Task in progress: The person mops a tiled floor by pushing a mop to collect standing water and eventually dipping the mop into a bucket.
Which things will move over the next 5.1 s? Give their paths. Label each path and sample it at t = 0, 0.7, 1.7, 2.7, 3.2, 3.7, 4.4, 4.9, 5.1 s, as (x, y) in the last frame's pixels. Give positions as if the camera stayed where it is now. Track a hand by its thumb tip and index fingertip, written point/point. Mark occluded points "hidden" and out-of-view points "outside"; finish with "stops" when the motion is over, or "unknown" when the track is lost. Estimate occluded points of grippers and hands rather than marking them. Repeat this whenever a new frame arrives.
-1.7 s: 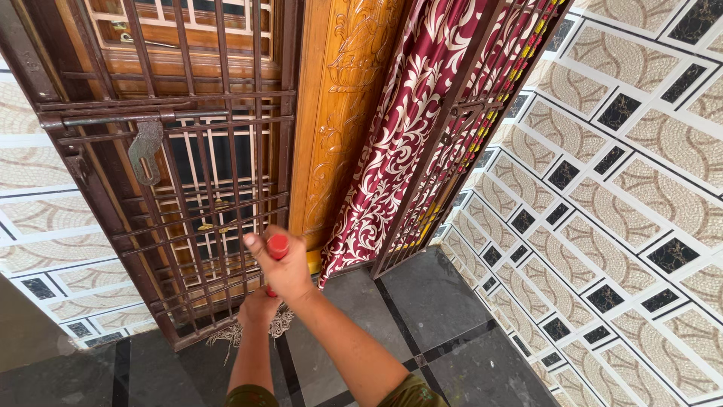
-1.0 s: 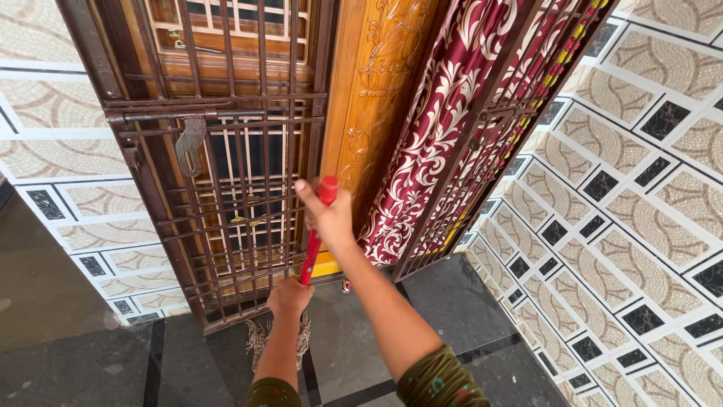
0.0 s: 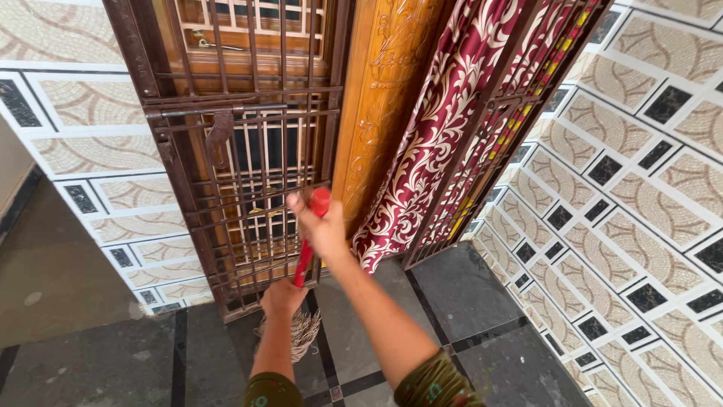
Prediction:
red-handled string mop: (299, 279) (290, 281) (265, 290) (212, 295) (178, 301) (167, 307) (153, 306) stops
left hand: (306, 290)/(294, 286) (297, 294)/(288, 291) (274, 305)/(265, 301) (232, 305)/(222, 305) (203, 307)/(195, 307) (198, 311)/(189, 309) (191, 310)/(182, 309) (188, 307)/(181, 308) (189, 304)/(182, 305)
right hand: (293, 199)/(303, 216) (284, 175)/(292, 192) (256, 182)/(272, 202) (182, 193)/(203, 210) (121, 239)/(151, 251) (89, 218)/(125, 232) (57, 207)/(96, 222) (53, 208)/(89, 222) (61, 203)/(96, 217)

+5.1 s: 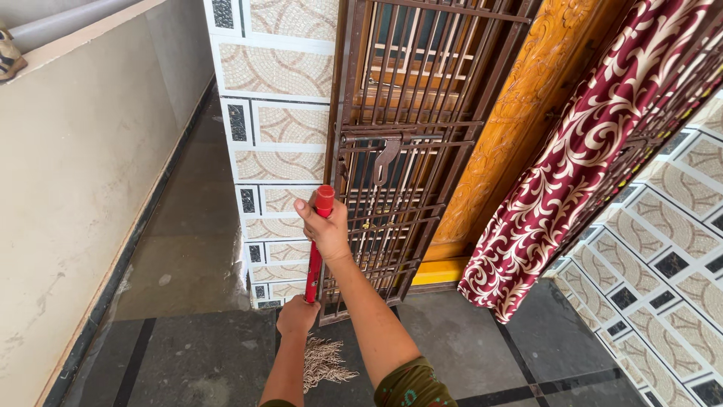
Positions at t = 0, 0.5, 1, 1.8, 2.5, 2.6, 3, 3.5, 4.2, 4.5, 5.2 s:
red-handled string mop: (311, 294) (314, 286) (314, 288) (330, 288) (344, 296) (344, 301) (338, 324) (319, 343) (332, 342) (315, 359) (356, 335)
left hand: (316, 303)/(308, 303) (316, 297)/(305, 296) (315, 297)/(302, 298) (327, 299)/(316, 299) (341, 308)/(332, 307) (342, 312)/(333, 310) (340, 329)/(329, 325) (323, 345)/(311, 339) (329, 344)/(319, 340) (314, 351)/(303, 355) (355, 340)/(343, 336)
right hand: (298, 201)/(312, 215) (306, 196)/(319, 209) (306, 197)/(320, 209) (336, 198)/(346, 209) (367, 206)/(375, 219) (368, 211)/(376, 223) (358, 240)/(368, 254) (306, 274)/(330, 288) (330, 269)/(350, 282) (313, 344)/(336, 353) (348, 281)/(359, 291)

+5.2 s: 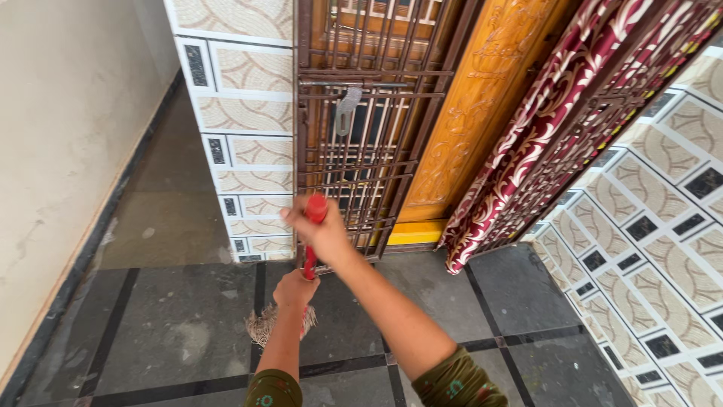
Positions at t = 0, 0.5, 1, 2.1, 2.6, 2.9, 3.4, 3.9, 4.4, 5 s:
red-handled string mop: (310, 271) (337, 268) (345, 274) (378, 292) (413, 299) (423, 309) (396, 312) (338, 312) (260, 318) (214, 310)
left hand: (318, 280)/(308, 277) (343, 279)/(334, 278) (352, 276)/(339, 276) (381, 267)/(375, 259) (416, 293)/(404, 288) (427, 304)/(417, 301) (396, 314)/(385, 310) (343, 315)/(335, 311) (275, 316)/(266, 311) (241, 307)/(235, 305)
right hand: (283, 214)/(296, 225) (319, 205)/(338, 216) (318, 232)/(334, 244) (379, 264)/(397, 273) (421, 243)/(435, 260) (425, 238)/(433, 255) (392, 230)/(402, 249) (328, 222)/(340, 248) (229, 220)/(247, 246) (149, 244)/(172, 263)

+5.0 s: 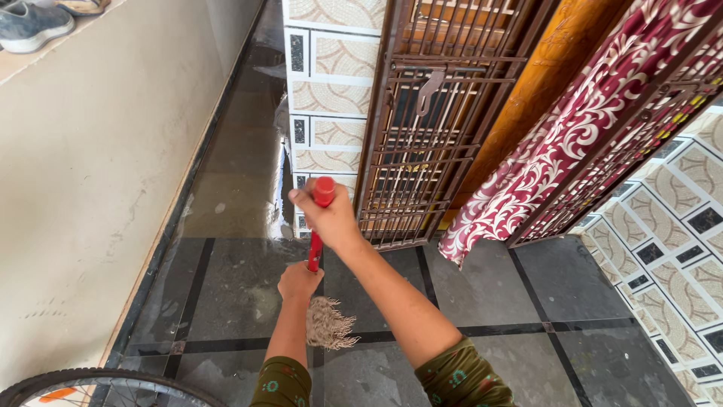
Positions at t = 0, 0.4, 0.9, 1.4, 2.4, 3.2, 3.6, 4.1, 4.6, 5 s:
red-handled string mop: (313, 263) (301, 248) (292, 215) (299, 187) (306, 179) (269, 176) (243, 174) (212, 180) (226, 176) (206, 173)
left hand: (320, 272)/(314, 270) (310, 257)/(303, 259) (303, 228)/(294, 230) (305, 207)/(298, 208) (322, 197)/(307, 203) (286, 199)/(282, 199) (261, 195)/(257, 195) (226, 201)/(221, 203) (254, 197)/(249, 194) (249, 177)/(253, 175)
right hand: (293, 193)/(309, 209) (270, 189)/(293, 203) (259, 170)/(284, 177) (280, 140)/(298, 148) (297, 123)/(312, 132) (226, 119)/(249, 129) (203, 113)/(228, 123) (182, 127)/(205, 139) (172, 123)/(196, 133) (162, 133)/(183, 145)

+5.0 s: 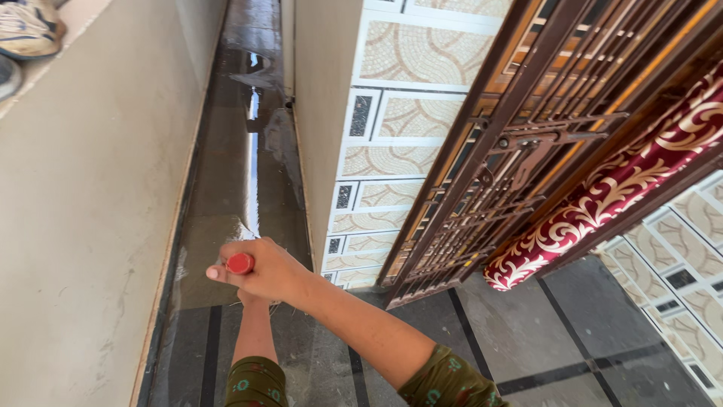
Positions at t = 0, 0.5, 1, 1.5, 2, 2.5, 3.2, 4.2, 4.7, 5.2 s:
red-handled string mop: (245, 280) (292, 250) (293, 226) (286, 218) (258, 228) (221, 214) (229, 220) (250, 240) (296, 232) (313, 235)
left hand: (284, 256)/(283, 249) (313, 255)/(296, 260) (309, 223)/(293, 235) (296, 223)/(287, 225) (275, 222)/(269, 221) (228, 222)/(225, 227) (241, 235)/(230, 235) (269, 234)/(268, 223) (307, 240)/(296, 242) (319, 243)/(308, 245)
right hand: (209, 273)/(234, 276) (257, 174)/(282, 187) (264, 144)/(287, 163) (253, 167)/(279, 182) (234, 214)/(246, 213) (210, 210)/(215, 207) (237, 166)/(249, 174) (236, 231)/(263, 223) (265, 166)/(279, 173) (299, 158)/(311, 170)

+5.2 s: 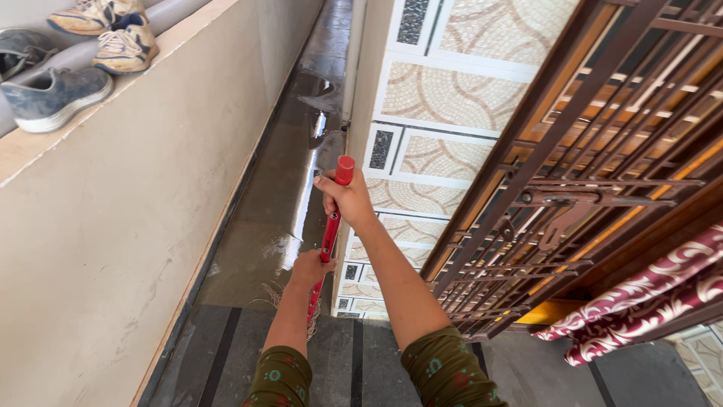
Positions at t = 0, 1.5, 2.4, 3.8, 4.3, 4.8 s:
red-handled string mop: (325, 254) (315, 254) (302, 260) (283, 258) (233, 283) (239, 277)
left hand: (336, 263)/(326, 263) (329, 253)/(313, 253) (316, 262)/(302, 265) (291, 268)/(284, 264) (248, 282)/(236, 285) (252, 282)/(240, 281)
right hand: (316, 179)/(326, 193) (302, 186)/(312, 203) (276, 190)/(289, 200) (262, 182)/(280, 196) (198, 268)/(219, 274) (199, 210)/(221, 221)

